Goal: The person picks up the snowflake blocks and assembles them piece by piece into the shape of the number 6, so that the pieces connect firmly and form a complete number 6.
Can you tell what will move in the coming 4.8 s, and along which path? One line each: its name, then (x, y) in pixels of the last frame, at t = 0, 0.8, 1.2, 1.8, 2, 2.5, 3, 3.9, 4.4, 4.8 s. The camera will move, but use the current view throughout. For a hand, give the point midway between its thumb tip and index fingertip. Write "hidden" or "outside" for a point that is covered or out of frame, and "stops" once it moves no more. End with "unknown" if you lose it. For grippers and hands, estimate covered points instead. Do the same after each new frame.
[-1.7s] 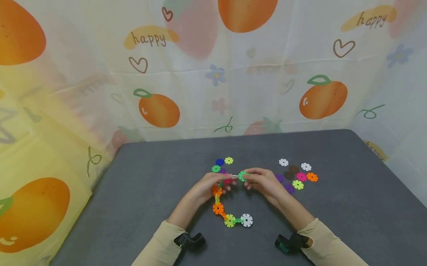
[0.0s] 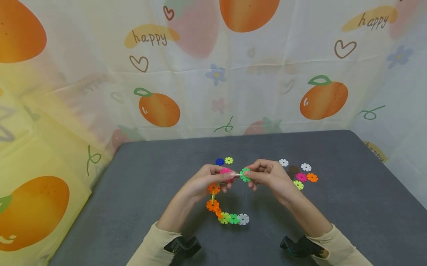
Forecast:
multicolored snowflake block chain: (213, 198) (218, 193) (215, 195) (214, 196) (215, 197) (215, 198) (221, 197) (214, 195) (212, 203) (208, 206)
green snowflake block: (245, 175) (251, 166) (250, 168) (248, 170) (248, 170) (247, 171) (248, 169) (235, 173) (236, 186) (231, 188)
left hand: (232, 176) (232, 171) (231, 174) (231, 177) (233, 176) (234, 175) (233, 168) (219, 171) (220, 183) (216, 186)
right hand: (241, 172) (248, 167) (248, 169) (247, 171) (247, 172) (245, 173) (245, 167) (236, 196) (235, 168) (217, 165)

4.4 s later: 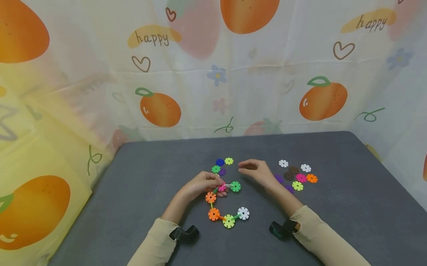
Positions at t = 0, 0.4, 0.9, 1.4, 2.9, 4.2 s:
green snowflake block: (236, 186) (231, 188) (231, 189) (231, 190) (232, 187) (229, 175)
yellow snowflake block: hidden (215, 176) (217, 176) (219, 175) (234, 178) (236, 178)
green snowflake block: (216, 169) (216, 169) (216, 169) (223, 168) (241, 172) (245, 166)
purple snowflake block: (223, 171) (223, 171) (223, 171) (228, 171) (245, 175) (244, 175)
blue snowflake block: (220, 162) (220, 162) (221, 162) (223, 163) (236, 167) (238, 166)
right hand: (235, 167) (217, 165) (208, 168) (216, 173) (230, 176) (234, 175)

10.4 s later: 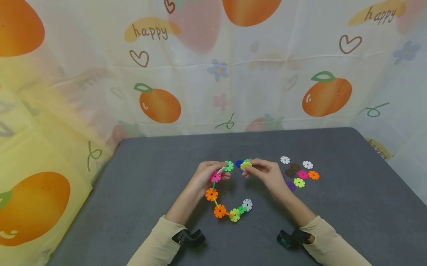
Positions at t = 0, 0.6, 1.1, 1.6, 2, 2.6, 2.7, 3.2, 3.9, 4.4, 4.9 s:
green snowflake block: (229, 166) (232, 170) (233, 171) (232, 169) (233, 169) (232, 169) (231, 170) (228, 173) stops
yellow snowflake block: (246, 166) (243, 169) (242, 171) (241, 169) (243, 171) (240, 170) (240, 170) (235, 174) stops
right hand: (242, 167) (239, 171) (237, 174) (237, 173) (238, 175) (240, 173) (241, 175) (243, 188) (241, 172) (242, 170) (244, 168)

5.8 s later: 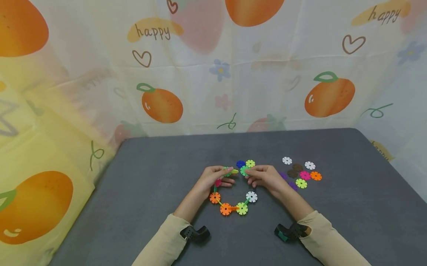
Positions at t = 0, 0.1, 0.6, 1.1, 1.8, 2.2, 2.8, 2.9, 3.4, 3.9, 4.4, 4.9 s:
green snowflake block: (227, 172) (227, 173) (228, 171) (228, 171) (228, 172) (228, 173) (225, 175) (226, 174) (224, 178) stops
green snowflake block: (245, 171) (244, 172) (243, 174) (244, 172) (243, 174) (242, 173) (238, 173) (239, 172) (238, 176) (235, 177) (234, 174) (234, 171)
yellow snowflake block: (250, 163) (250, 163) (250, 163) (250, 163) (250, 163) (250, 163) (250, 163) (251, 163) (252, 166) (244, 178) (244, 180) (247, 174)
right hand: (241, 172) (240, 173) (239, 175) (239, 173) (238, 174) (244, 166) (249, 164) (248, 163) (250, 164) (241, 175) stops

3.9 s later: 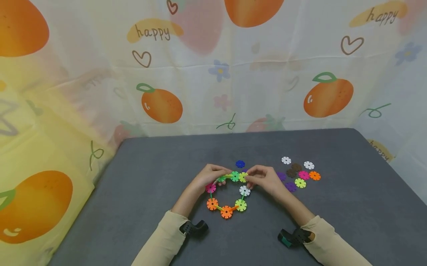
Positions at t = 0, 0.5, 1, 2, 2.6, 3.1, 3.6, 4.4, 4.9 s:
multicolored snowflake block chain: (212, 204) (212, 204) (215, 205) (220, 207) (222, 208) (225, 210) stops
yellow snowflake block: (244, 177) (244, 180) (246, 174) (246, 174) (245, 173) (245, 174) (239, 172) stops

